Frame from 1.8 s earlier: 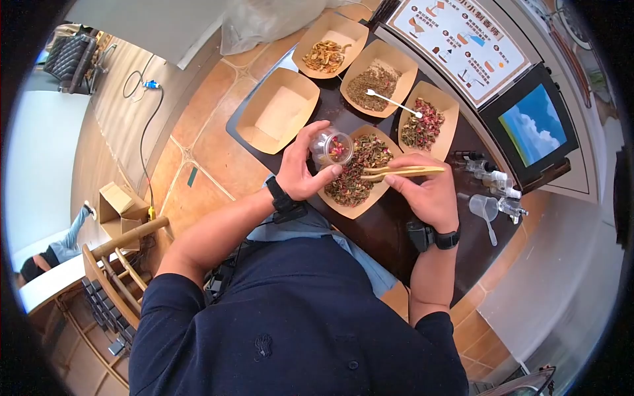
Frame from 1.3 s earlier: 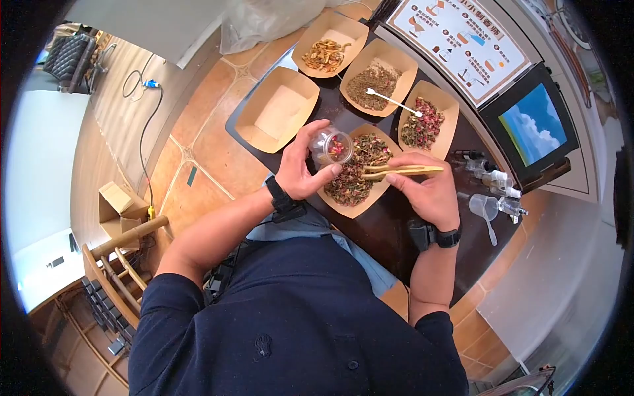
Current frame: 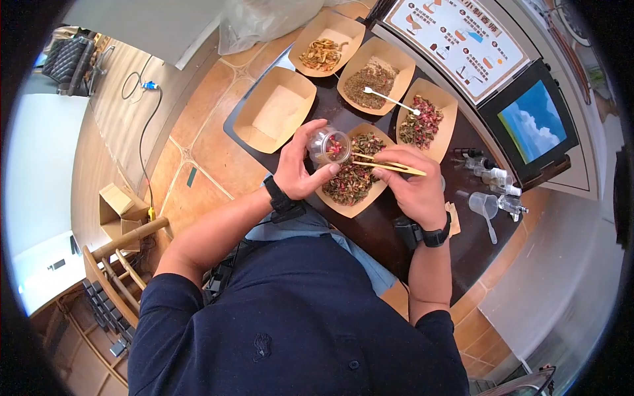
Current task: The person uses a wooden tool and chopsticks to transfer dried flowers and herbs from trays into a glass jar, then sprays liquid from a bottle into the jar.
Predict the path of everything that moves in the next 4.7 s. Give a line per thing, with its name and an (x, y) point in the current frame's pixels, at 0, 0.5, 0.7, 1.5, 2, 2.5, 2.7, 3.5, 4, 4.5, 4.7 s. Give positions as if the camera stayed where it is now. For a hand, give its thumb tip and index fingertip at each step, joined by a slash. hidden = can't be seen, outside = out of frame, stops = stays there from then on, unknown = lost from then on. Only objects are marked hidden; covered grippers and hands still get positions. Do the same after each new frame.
wooden tongs: (389, 165) (400, 167) (389, 182) (403, 176) (402, 170) (395, 177) (408, 169) (390, 172) (390, 171) (391, 168) (407, 160)
right hand: (378, 173)/(379, 158) (389, 174)/(391, 162) (380, 187)/(380, 174) (394, 181)/(393, 168) (393, 175)/(395, 161) (387, 184)/(387, 172) (396, 177)/(398, 163) (381, 177)/(382, 163) (380, 177)/(382, 163) (383, 171)/(384, 159) (394, 162)/(397, 151)

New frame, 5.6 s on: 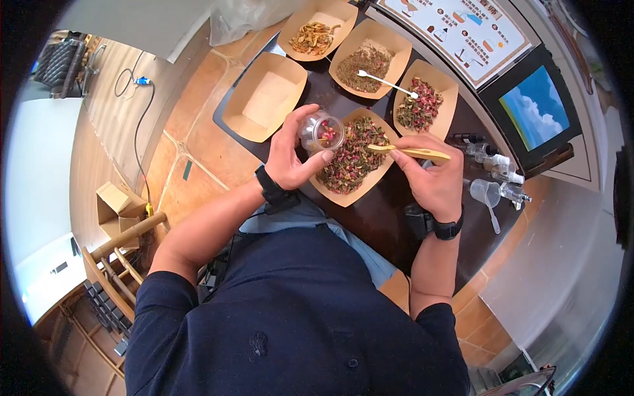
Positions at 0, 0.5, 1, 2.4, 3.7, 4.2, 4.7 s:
wooden tongs: (408, 152) (397, 153) (390, 155) (388, 147) (389, 150) (395, 144) (400, 150)
right hand: (396, 155)/(399, 145) (385, 157)/(386, 144) (377, 159)/(377, 147) (376, 152)/(379, 138) (376, 158)/(378, 144) (382, 149)/(387, 137) (389, 152)/(392, 143)

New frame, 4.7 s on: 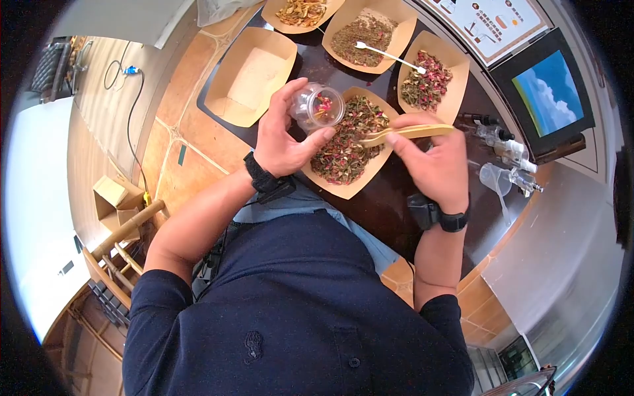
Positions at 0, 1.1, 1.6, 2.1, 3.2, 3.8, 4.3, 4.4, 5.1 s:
small clear jar: (317, 108) (318, 108) (317, 108) (317, 108) (317, 108) (320, 107) (307, 106) (309, 108) (310, 128)
wooden tongs: (407, 134) (389, 140) (402, 144) (417, 131) (408, 138) (410, 144) (393, 191) (390, 191) (350, 214)
left hand: (332, 132)/(302, 80) (330, 131)/(303, 79) (331, 131)/(302, 80) (330, 131)/(302, 80) (332, 131)/(302, 79) (329, 128)/(304, 79) (322, 132)/(296, 78) (321, 135)/(299, 80) (308, 156)/(312, 97)
right hand: (393, 136)/(397, 125) (372, 149)/(374, 134) (386, 152)/(388, 139) (398, 136)/(402, 122) (395, 144)/(396, 130) (394, 149)/(400, 135) (399, 206)/(411, 192) (395, 203)/(407, 188) (344, 220)/(347, 210)

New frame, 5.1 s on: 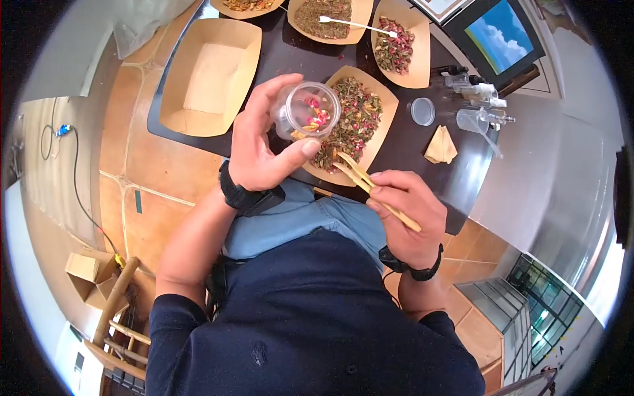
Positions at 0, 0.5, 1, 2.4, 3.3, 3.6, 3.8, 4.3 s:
wooden tongs: (376, 192) (370, 171) (403, 146) (412, 133) (410, 130) (423, 137) (405, 138) (408, 147)
left hand: (315, 143)/(295, 79) (313, 144)/(292, 79) (314, 143)/(281, 79) (319, 139)/(278, 71) (314, 137)/(286, 73) (316, 135)/(291, 73) (319, 136)/(293, 75) (320, 131)/(290, 69)
right hand: (371, 201)/(374, 189) (365, 181)/(368, 171) (402, 160)/(418, 152) (425, 145)/(434, 135) (416, 139)/(421, 133) (425, 146)/(433, 135) (404, 147)/(412, 136) (404, 152)/(412, 145)

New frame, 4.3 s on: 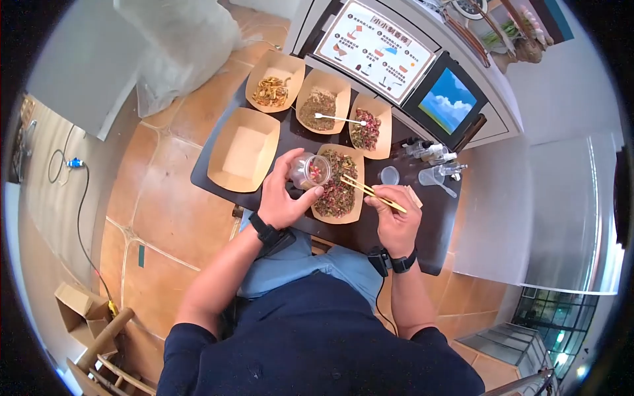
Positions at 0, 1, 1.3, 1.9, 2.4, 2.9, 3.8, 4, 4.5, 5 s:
wooden tongs: (373, 194) (388, 193) (368, 139) (374, 141) (392, 205) (378, 203) (373, 197) (379, 206) (392, 204) (389, 205)
right hand: (372, 198)/(376, 192) (388, 198)/(394, 191) (370, 145)/(371, 134) (376, 146)/(379, 136) (392, 210)/(397, 203) (376, 202)/(381, 199) (371, 199)/(373, 192) (376, 208)/(380, 203) (394, 205)/(395, 200) (389, 206)/(390, 203)

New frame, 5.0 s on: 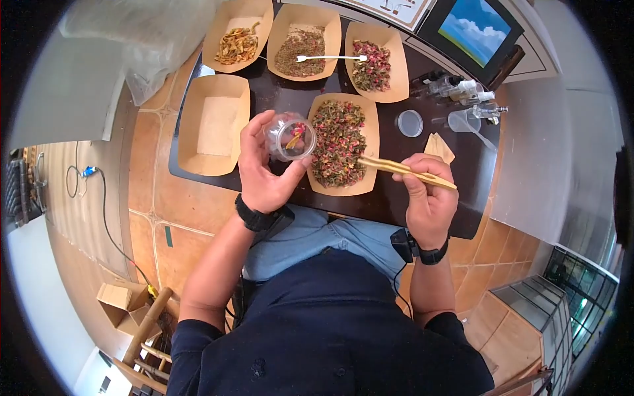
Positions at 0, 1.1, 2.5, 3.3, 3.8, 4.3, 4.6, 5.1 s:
small clear jar: (290, 137) (314, 131) (322, 127) (305, 149) (324, 100) (312, 113) (320, 113) (324, 117)
wooden tongs: (407, 172) (430, 148) (441, 115) (432, 117) (427, 121) (440, 117) (426, 120) (432, 124)
paper tray of mixed dried herbs and petals: (341, 145) (358, 148) (384, 152) (377, 155) (375, 134) (385, 131) (387, 134) (387, 141)
left hand: (307, 157)/(272, 111) (331, 146)/(300, 104) (337, 149)/(308, 99) (326, 166)/(280, 128) (345, 116)/(301, 80) (328, 132)/(292, 90) (330, 133)/(303, 89) (337, 139)/(310, 92)
right hand: (407, 173)/(409, 168) (422, 146)/(425, 138) (434, 119)/(434, 105) (432, 111)/(428, 101) (429, 116)/(428, 107) (433, 118)/(434, 106) (420, 122)/(417, 111) (433, 121)/(428, 105)

